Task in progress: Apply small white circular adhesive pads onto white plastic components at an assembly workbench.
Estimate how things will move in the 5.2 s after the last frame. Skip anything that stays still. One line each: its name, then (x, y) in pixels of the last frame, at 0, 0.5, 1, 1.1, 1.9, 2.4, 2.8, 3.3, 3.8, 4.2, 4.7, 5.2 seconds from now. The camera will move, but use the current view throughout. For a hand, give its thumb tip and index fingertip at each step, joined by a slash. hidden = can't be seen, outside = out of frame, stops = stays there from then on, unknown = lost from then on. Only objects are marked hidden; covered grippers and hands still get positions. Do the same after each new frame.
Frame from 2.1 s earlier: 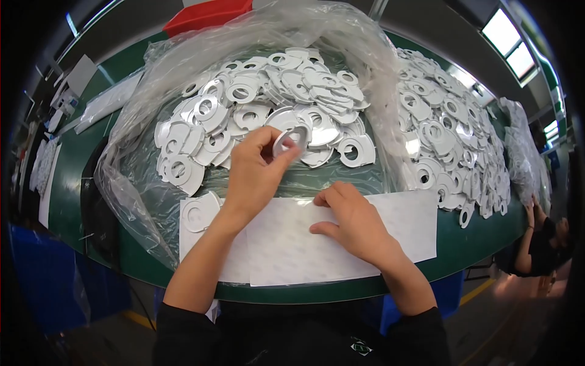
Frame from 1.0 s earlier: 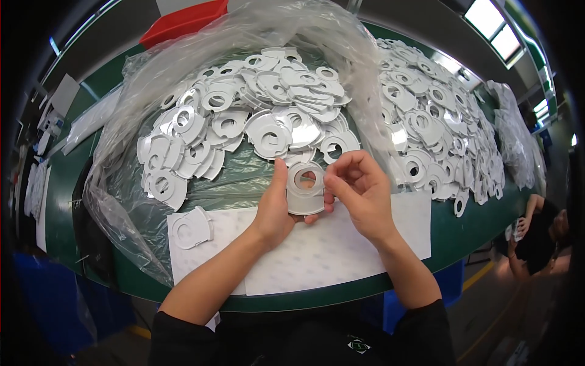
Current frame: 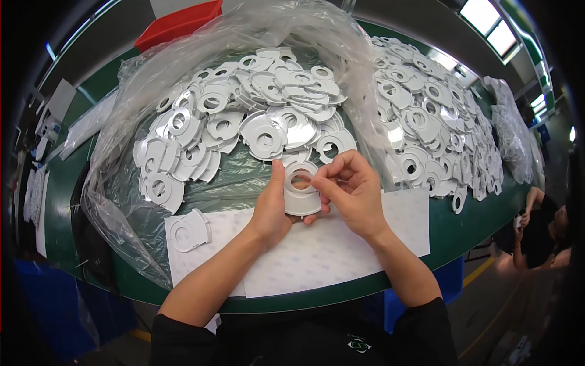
white plastic component: (302, 188) (300, 190) (298, 189) (299, 189) (314, 204) (312, 201) (348, 147) hidden hidden hidden hidden hidden
white plastic component: (190, 231) (190, 231) (190, 231) (190, 231) (190, 231) (190, 231) (190, 231) (195, 222) (221, 188) (315, 171) (308, 184) (309, 186)
translucent adhesive ring: (303, 178) (301, 178) (299, 179) (299, 178) (320, 191) (315, 192) (361, 140) hidden hidden hidden hidden hidden
translucent adhesive ring: hidden hidden hidden hidden hidden hidden hidden hidden hidden hidden (332, 154) (310, 175)
white adhesive backing sheet: (335, 247) (335, 247) (335, 247) (335, 247) (335, 247) (335, 247) (335, 247) (335, 247) (338, 238) (344, 239) stops
left hand: (270, 157)/(320, 177) (275, 156)/(314, 178) (301, 182)/(304, 166) (300, 182)/(303, 163) (289, 168)/(318, 164) (284, 156)/(319, 170) (320, 173)/(317, 151) (193, 242)/(179, 216) (238, 191)/(230, 181) (283, 149)/(307, 162) (280, 153)/(323, 166) (283, 154)/(327, 170)
right hand: (318, 180)/(329, 174) (315, 181)/(326, 177) (323, 189)/(321, 171) (323, 185)/(323, 165) (315, 189)/(338, 192) (329, 188)/(337, 187) (381, 135)/(377, 150) (294, 263)/(281, 242) (301, 256)/(299, 238) (301, 254)/(300, 241) (349, 165)/(354, 143) (326, 173)/(329, 163)

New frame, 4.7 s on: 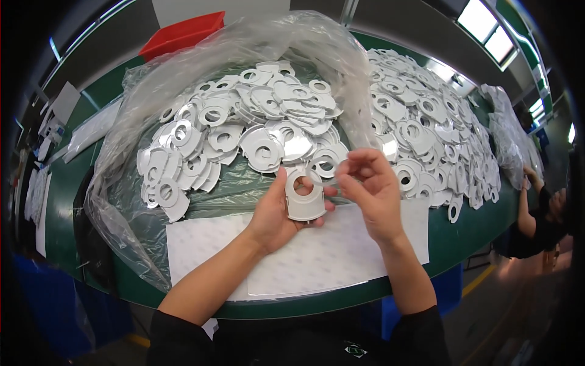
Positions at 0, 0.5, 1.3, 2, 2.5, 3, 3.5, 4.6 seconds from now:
white plastic component: (304, 196) (305, 197) (304, 197) (304, 196) (307, 198) (313, 206) (312, 208) hidden
translucent adhesive ring: (327, 167) (307, 187) (305, 188) (303, 186) (307, 188) (315, 197) (315, 198) hidden
left hand: (278, 166)/(319, 178) (281, 166)/(324, 182) (280, 166)/(323, 183) (309, 187)/(320, 183) (314, 190)/(323, 183) (291, 174)/(323, 175) (281, 166)/(322, 172) (264, 168)/(259, 158)
right hand: (343, 178)/(349, 156) (322, 186)/(325, 175) (320, 188)/(324, 184) (321, 192)/(324, 185) (327, 185)/(324, 175) (326, 184)/(329, 190) (323, 206)/(339, 195) (314, 227)/(308, 210)

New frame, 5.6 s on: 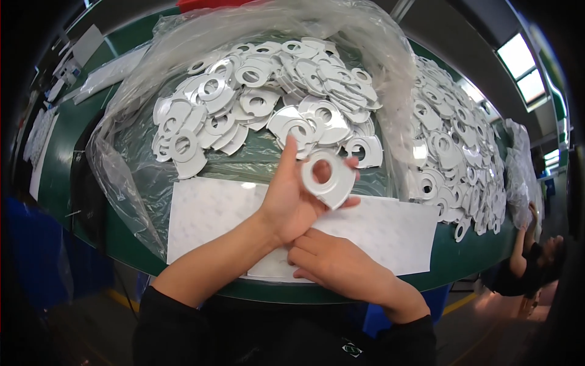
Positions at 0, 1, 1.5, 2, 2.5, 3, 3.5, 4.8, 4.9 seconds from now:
white plastic component: (327, 179) (330, 190) (330, 189) (329, 189) (328, 189) (326, 191) (333, 197) (336, 203) (335, 203)
translucent adhesive ring: hidden (332, 178) (330, 179) (329, 179) (328, 178) (327, 180) (331, 186) (337, 193) (336, 193)
left hand: (293, 133)/(345, 151) (304, 146)/(353, 186) (303, 146)/(351, 187) (300, 144)/(350, 187) (303, 147)/(340, 184) (328, 174)/(345, 184) (333, 185)/(352, 200) (317, 152)/(358, 209) (317, 153)/(356, 209)
right hand: (302, 274)/(300, 262) (349, 180)/(356, 176) (348, 181)/(353, 179) (346, 184)/(351, 180) (347, 187)/(349, 182) (351, 190)/(350, 176) (348, 183)/(344, 180) (353, 191)/(360, 193) (353, 187)/(361, 193)

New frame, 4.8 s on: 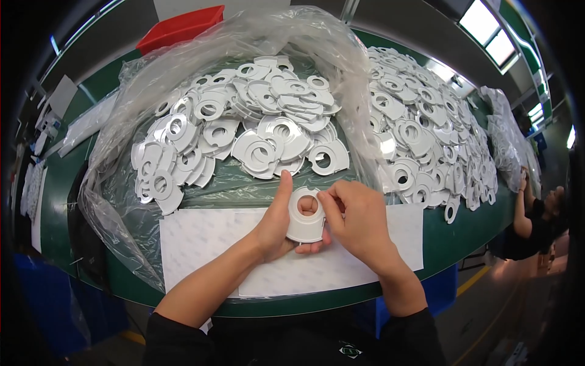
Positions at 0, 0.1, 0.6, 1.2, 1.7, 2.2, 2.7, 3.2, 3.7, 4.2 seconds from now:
white plastic component: (258, 154) (258, 154) (258, 154) (251, 160) (283, 176) (283, 180) (294, 191) stops
white adhesive backing sheet: (329, 253) (329, 253) (329, 253) (335, 248) (344, 249) stops
left hand: (279, 170)/(331, 216) (279, 171)/(329, 217) (247, 160)/(264, 134) (258, 164)/(251, 153) (271, 161)/(288, 169) (255, 162)/(290, 168) (267, 165)/(311, 179) (269, 165)/(311, 184) stops
right hand: (322, 200)/(331, 200) (321, 196)/(331, 199) (375, 155)/(374, 135) (294, 246)/(290, 213) (306, 246)/(304, 211) (316, 248)/(319, 239) (317, 184)/(318, 184) (311, 185)/(312, 186) (310, 186)/(311, 185) (307, 189)/(311, 188)

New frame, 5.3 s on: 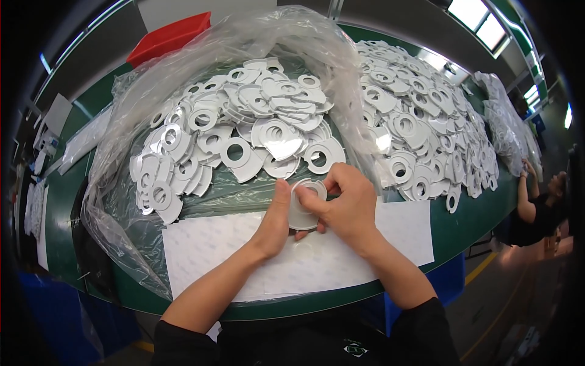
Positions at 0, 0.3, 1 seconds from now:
left hand: (275, 175)/(319, 202) (266, 165)/(310, 197) (259, 164)/(241, 148)
right hand: (307, 190)/(334, 194) (311, 200)/(332, 195) (410, 129)/(405, 114)

